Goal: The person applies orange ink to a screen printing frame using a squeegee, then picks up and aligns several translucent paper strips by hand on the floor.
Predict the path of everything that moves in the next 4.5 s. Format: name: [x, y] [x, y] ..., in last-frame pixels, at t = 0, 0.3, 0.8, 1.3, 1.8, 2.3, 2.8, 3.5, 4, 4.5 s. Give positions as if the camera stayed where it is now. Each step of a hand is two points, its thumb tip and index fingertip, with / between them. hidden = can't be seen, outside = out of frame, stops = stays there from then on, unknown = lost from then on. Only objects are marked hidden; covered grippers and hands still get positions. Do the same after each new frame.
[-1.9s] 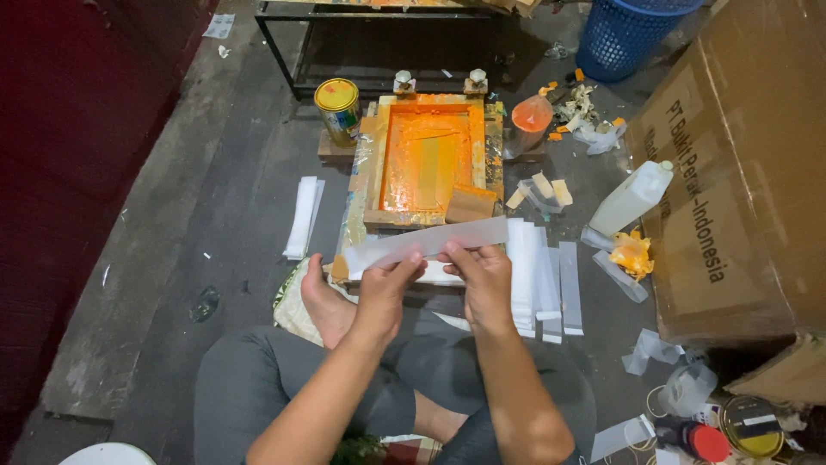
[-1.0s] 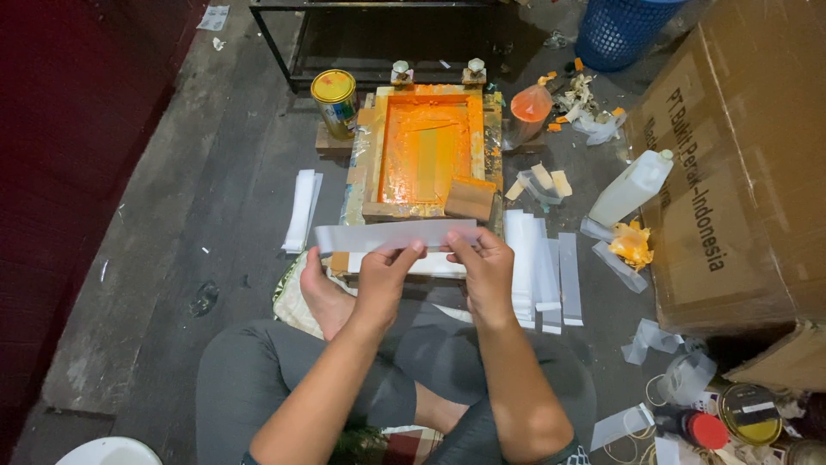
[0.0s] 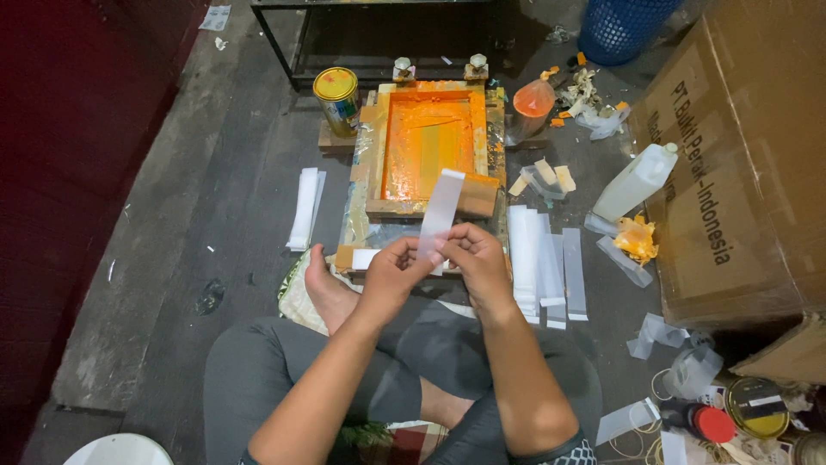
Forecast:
translucent paper strip: [438, 222] [456, 224] [469, 222] [445, 225] [419, 226] [403, 230] [411, 233] [391, 272] [315, 248] [291, 204]
left hand: [444, 258]/[439, 248] [431, 265]/[432, 264] [426, 251]/[424, 244] [421, 243]/[420, 241] [418, 240]/[420, 237] [411, 239]/[415, 238] [414, 239]/[418, 239] [370, 320]/[372, 319] [305, 289]/[305, 279] [287, 247]/[289, 239]
right hand: [436, 242]/[440, 235] [455, 231]/[458, 227] [453, 230]/[462, 228] [444, 230]/[452, 228] [453, 228]/[457, 228] [460, 227]/[465, 225] [425, 253]/[436, 231] [404, 259]/[405, 256] [316, 236]/[325, 230] [293, 190]/[290, 181]

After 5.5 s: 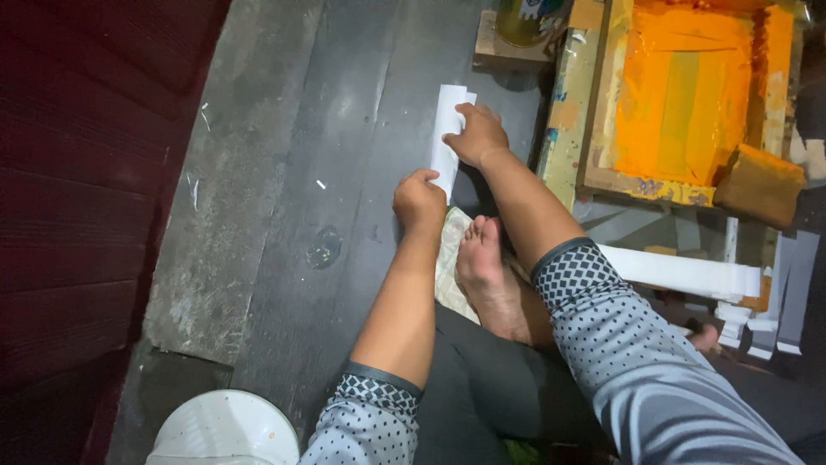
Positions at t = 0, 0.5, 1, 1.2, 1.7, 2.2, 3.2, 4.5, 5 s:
stack of white paper strips: [665, 270] [665, 270] [665, 270] [665, 270] [665, 270] [665, 270] [637, 263] stops
stack of white paper strips: [445, 146] [447, 143] [450, 137] [448, 135] [452, 140] [456, 164] [452, 147] stops
left hand: [426, 185]/[436, 177] [459, 187]/[430, 161] [444, 179]/[438, 164] [443, 178]/[437, 166] [473, 181]/[437, 154] [533, 244]/[501, 195] [601, 329]/[601, 289] [610, 294]/[602, 258] [615, 296]/[604, 254]
right hand: [446, 135]/[459, 108] [439, 126]/[466, 97] [437, 131]/[463, 88] [437, 130]/[461, 89] [457, 100]/[487, 61] [674, 225]/[734, 168] [740, 325]/[755, 284] [775, 305]/[783, 266] [775, 307]/[779, 273]

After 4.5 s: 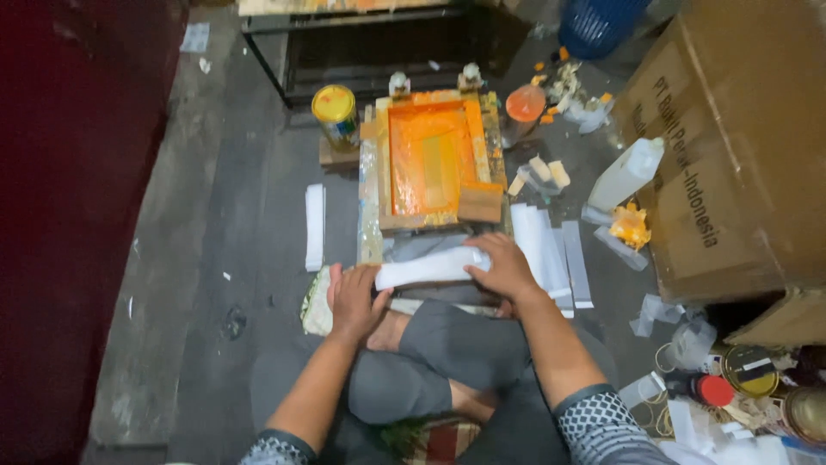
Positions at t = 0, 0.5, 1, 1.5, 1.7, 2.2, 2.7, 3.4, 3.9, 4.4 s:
translucent paper strip: hidden hidden [421, 246] [419, 225] [413, 220] [376, 234] [377, 232] [387, 223] [402, 217] [414, 207]
left hand: [390, 290]/[379, 269] [391, 290]/[379, 266] [408, 268]/[404, 257] [388, 241]/[385, 227] [375, 229]/[367, 219] [411, 241]/[409, 237] [412, 237]/[412, 242] [371, 222]/[375, 224] [349, 219]/[353, 218] [356, 221]/[368, 222]
right hand: [469, 269]/[465, 245] [462, 269]/[460, 249] [445, 241]/[435, 227] [455, 215]/[462, 207] [449, 215]/[457, 209] [410, 235]/[417, 231] [407, 234]/[415, 234] [425, 226]/[434, 224] [450, 223]/[456, 219] [443, 208]/[440, 210]

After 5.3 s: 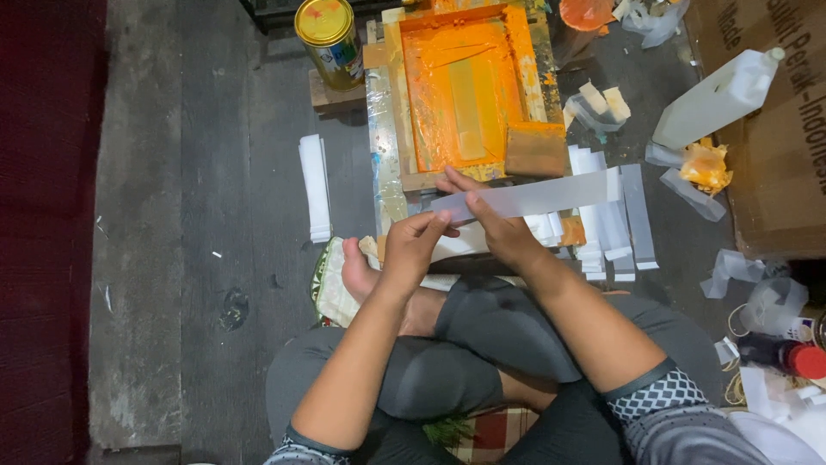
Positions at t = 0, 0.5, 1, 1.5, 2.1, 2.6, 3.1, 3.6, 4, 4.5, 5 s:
translucent paper strip: [527, 198] [470, 185] [450, 176] [449, 173] [453, 166] [458, 171] [519, 201] [508, 199] [455, 193] [420, 191] [417, 199]
left hand: [448, 210]/[457, 220] [394, 193]/[405, 198] [381, 188]/[380, 189] [383, 194]/[382, 187] [378, 187]/[367, 172] [382, 191]/[364, 176] [442, 214]/[429, 199] [425, 206]/[415, 197] [383, 198]/[374, 189] [356, 199]/[341, 192] [403, 195]/[401, 171]
right hand: [469, 197]/[448, 168] [500, 177]/[476, 150] [505, 159]/[503, 151] [519, 158]/[518, 148] [518, 156]/[528, 146] [514, 163]/[528, 129] [453, 214]/[440, 184] [467, 196]/[448, 175] [477, 184]/[460, 164] [481, 175]/[470, 179] [471, 187]/[468, 177]

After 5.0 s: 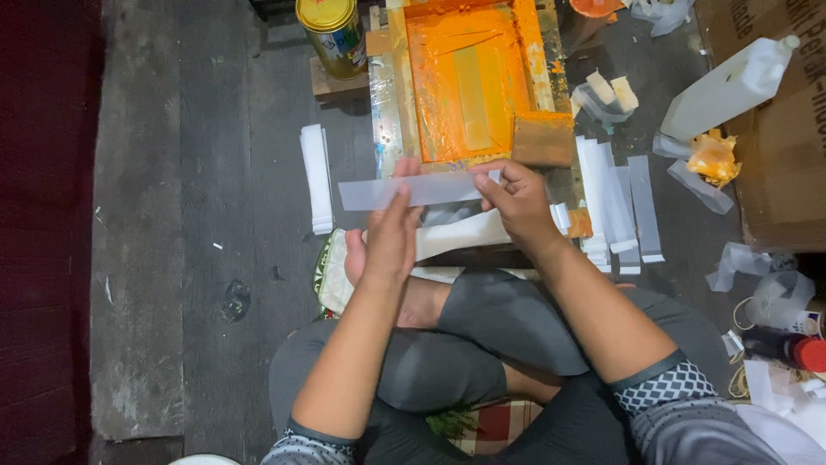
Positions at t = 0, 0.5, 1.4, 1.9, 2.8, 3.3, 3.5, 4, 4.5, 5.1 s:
translucent paper strip: [421, 190] [427, 206] [428, 178] [411, 191] [431, 224] [463, 187] [473, 147] [481, 121] [485, 137] [492, 188]
wooden screen printing frame: [471, 81] [471, 81] [471, 81] [471, 81] [473, 74] [482, 32] [487, 24] [499, 24] [488, 43] [483, 73]
wooden squeegee: [543, 138] [543, 138] [543, 138] [543, 138] [560, 128] [624, 30] [643, 16] [670, 14] [651, 62] [601, 137]
left hand: [407, 185]/[405, 161] [444, 202]/[446, 170] [356, 173]/[370, 154] [436, 197]/[435, 188] [420, 254]/[426, 221] [453, 208]/[449, 199] [468, 178]/[461, 162] [510, 185]/[501, 155] [510, 200]/[500, 170] [421, 214]/[382, 174]
right hand: [476, 178]/[473, 168] [457, 202]/[451, 193] [490, 172]/[487, 163] [467, 202]/[471, 178] [548, 154]/[554, 123] [566, 74]/[588, 34] [568, 73]/[596, 29] [567, 79]/[588, 37] [558, 118]/[571, 70] [543, 162]/[536, 110]

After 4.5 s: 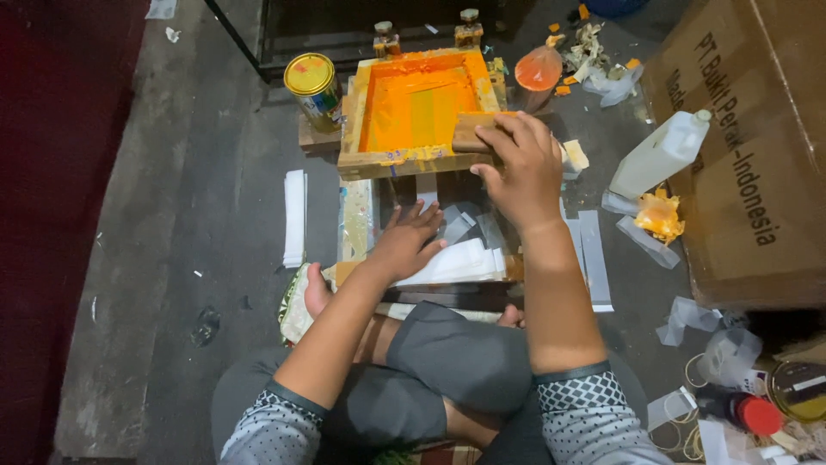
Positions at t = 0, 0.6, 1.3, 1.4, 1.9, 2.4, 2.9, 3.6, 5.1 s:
translucent paper strip: [426, 186] [425, 229] stops
wooden screen printing frame: [418, 110] [423, 133] [424, 143] stops
wooden squeegee: [485, 132] [478, 179] [475, 170] [462, 152] [437, 163] [427, 153] [430, 168] [433, 151] [425, 159]
left hand: [445, 242]/[442, 215] [360, 249]/[330, 212] [379, 223]/[358, 199] stops
right hand: [476, 172]/[480, 134] [474, 209]/[465, 165] [483, 175]/[465, 160] [472, 157]/[453, 142] [441, 168]/[420, 151] [437, 154]/[415, 156] [436, 176]/[419, 158] [444, 155]/[429, 154] [437, 167]/[431, 151]

